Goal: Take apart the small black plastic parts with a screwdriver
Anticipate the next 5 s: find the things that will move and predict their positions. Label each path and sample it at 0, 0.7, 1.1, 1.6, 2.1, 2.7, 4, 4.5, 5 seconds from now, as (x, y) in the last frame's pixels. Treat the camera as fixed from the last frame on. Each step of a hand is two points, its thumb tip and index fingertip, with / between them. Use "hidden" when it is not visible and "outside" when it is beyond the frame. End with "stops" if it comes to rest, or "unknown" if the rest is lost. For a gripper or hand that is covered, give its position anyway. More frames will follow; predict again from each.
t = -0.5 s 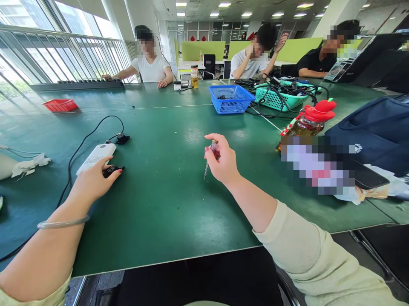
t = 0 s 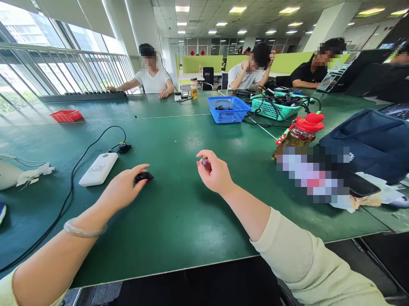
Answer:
small black plastic part: (143, 178) (190, 177) stops
slim screwdriver: (206, 163) (198, 166) (207, 162) (203, 167) (201, 167) (205, 164) (206, 170) (203, 181) (199, 191)
left hand: (146, 179)/(148, 166) (189, 182)/(195, 173) (189, 182)/(193, 167) (190, 183)/(192, 171) (190, 183)/(194, 176) stops
right hand: (200, 163)/(197, 159) (194, 168)/(191, 164) (205, 158)/(209, 149) (201, 162)/(202, 154) (197, 161)/(202, 162) (204, 148)/(212, 156) (207, 151)/(212, 173) (191, 177)/(199, 185) (190, 189)/(199, 194)

